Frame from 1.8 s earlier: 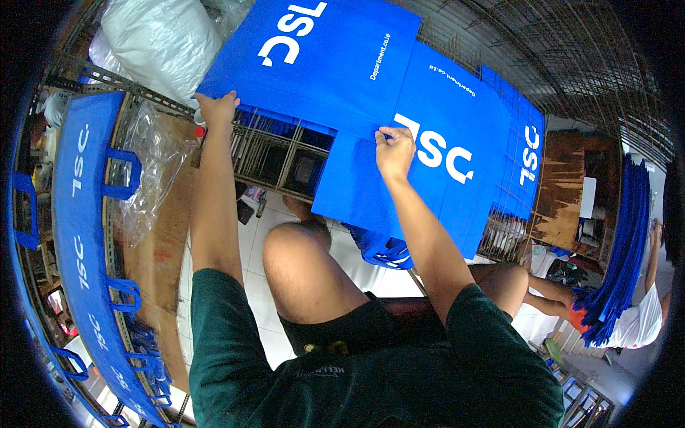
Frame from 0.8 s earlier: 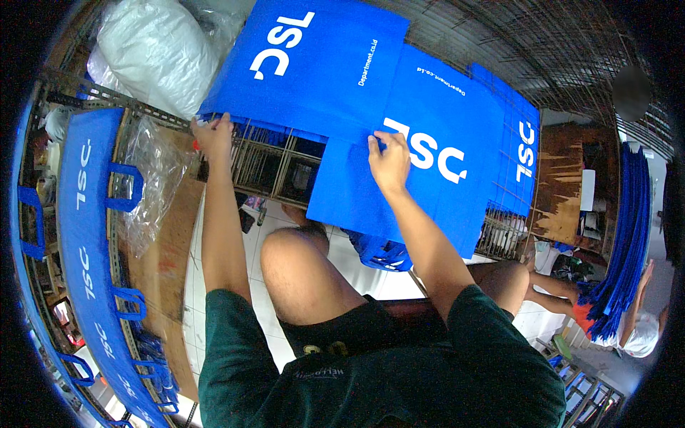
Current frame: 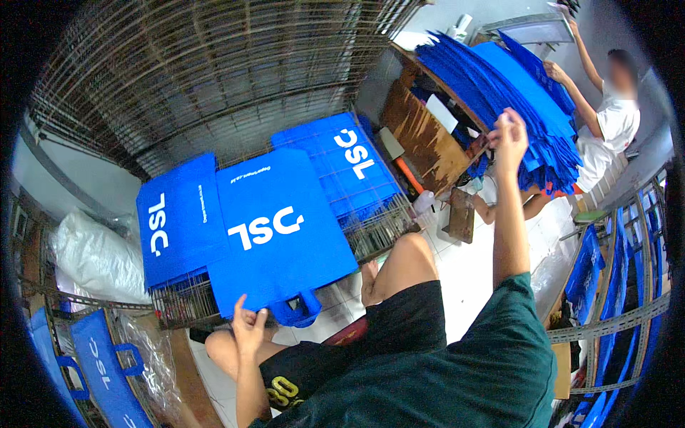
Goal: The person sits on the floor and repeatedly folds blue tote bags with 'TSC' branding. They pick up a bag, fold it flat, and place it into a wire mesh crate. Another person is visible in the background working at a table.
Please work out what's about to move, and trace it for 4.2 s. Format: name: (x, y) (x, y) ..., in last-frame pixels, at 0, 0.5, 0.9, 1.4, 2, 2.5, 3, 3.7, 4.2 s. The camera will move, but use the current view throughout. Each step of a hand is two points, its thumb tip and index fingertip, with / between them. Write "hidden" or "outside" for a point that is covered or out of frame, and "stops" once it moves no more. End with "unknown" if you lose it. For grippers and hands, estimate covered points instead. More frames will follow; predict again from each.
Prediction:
blue tote bag with white logo: hidden (540, 90) (540, 90) (540, 90) (540, 90) (540, 90) (534, 102) (502, 127) (435, 175)
left hand: (265, 312)/(246, 296) (256, 322)/(239, 313) (250, 356)/(234, 354) (255, 364)/(241, 362) (338, 259)/(325, 247) (494, 144)/(466, 143) (471, 168)/(449, 163) (425, 142)/(442, 163) (195, 225)/(243, 209)
right hand: (505, 117)/(506, 113) (579, 126)/(570, 120) (400, 187)/(395, 183) (353, 266)/(348, 261) (568, 104)/(563, 99) (587, 163)/(577, 161) (551, 140)/(553, 125) unknown

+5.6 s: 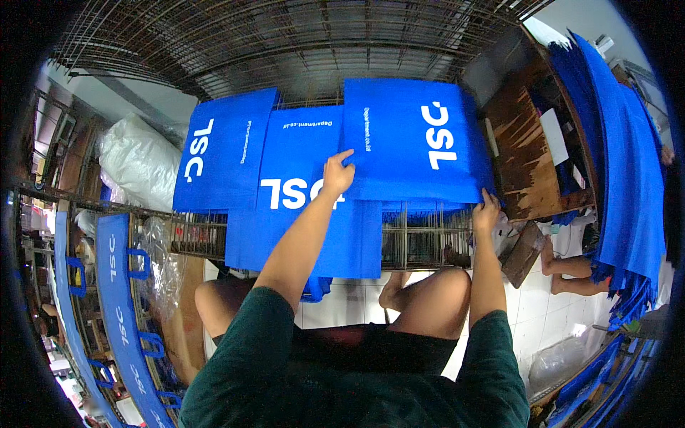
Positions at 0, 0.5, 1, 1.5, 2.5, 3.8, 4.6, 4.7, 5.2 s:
wire mesh rack shelf: hidden hidden hidden outside (325, 165) (300, 180) stops
blue tote bag with white logo: hidden hidden (641, 172) (641, 172) (649, 132) (259, 203) (304, 193) (309, 192) (308, 184)
left hand: (351, 164)/(351, 152) (353, 173)/(356, 161) (355, 160)/(350, 140) outside (307, 251)/(314, 251) unknown
right hand: (482, 205)/(485, 188) (484, 210)/(487, 192) (485, 219)/(493, 194) (656, 270)/(659, 266) unknown

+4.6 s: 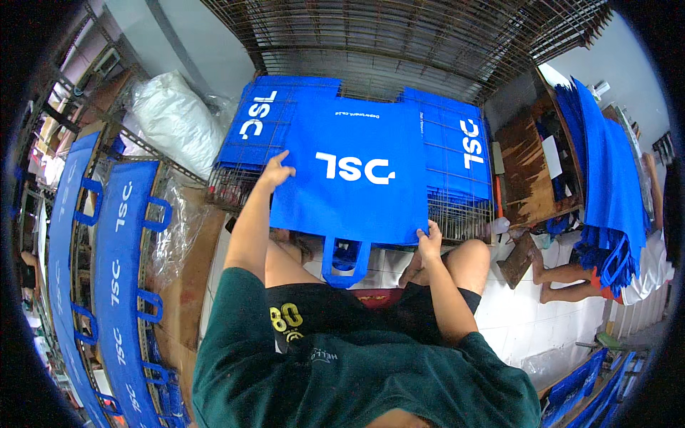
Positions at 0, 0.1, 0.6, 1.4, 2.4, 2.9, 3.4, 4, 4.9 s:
blue tote bag with white logo: (351, 171) (353, 172) (356, 163) (361, 166) (373, 175) stops
left hand: (291, 171)/(286, 153) (292, 178)/(287, 162) (289, 169)/(293, 151) (289, 176)/(287, 165) (282, 172)/(272, 159) (281, 229)/(272, 218) (296, 221)/(289, 210) (277, 234)/(270, 226) (397, 239)/(398, 225)
right hand: (417, 229)/(422, 218) (416, 233)/(425, 221) (419, 230)/(426, 219) (423, 233)/(424, 229) (625, 198)/(607, 200) (588, 170)/(596, 172) unknown

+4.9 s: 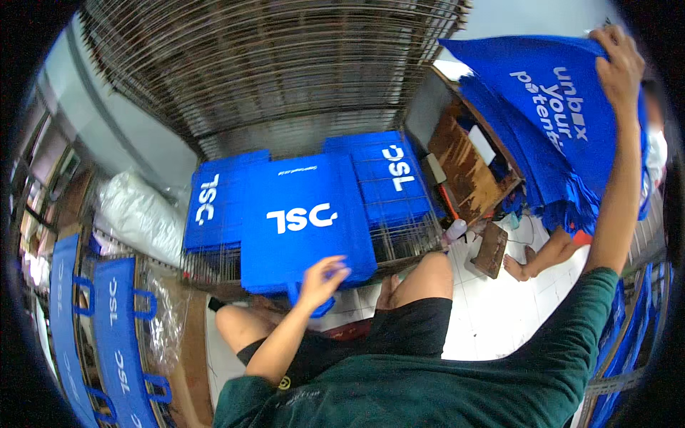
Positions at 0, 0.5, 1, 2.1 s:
blue tote bag with white logo: hidden hidden (355, 168) (181, 214)
left hand: (337, 275)/(335, 263) (344, 200)/(395, 199) (266, 201)/(286, 188) (93, 233)/(93, 215)

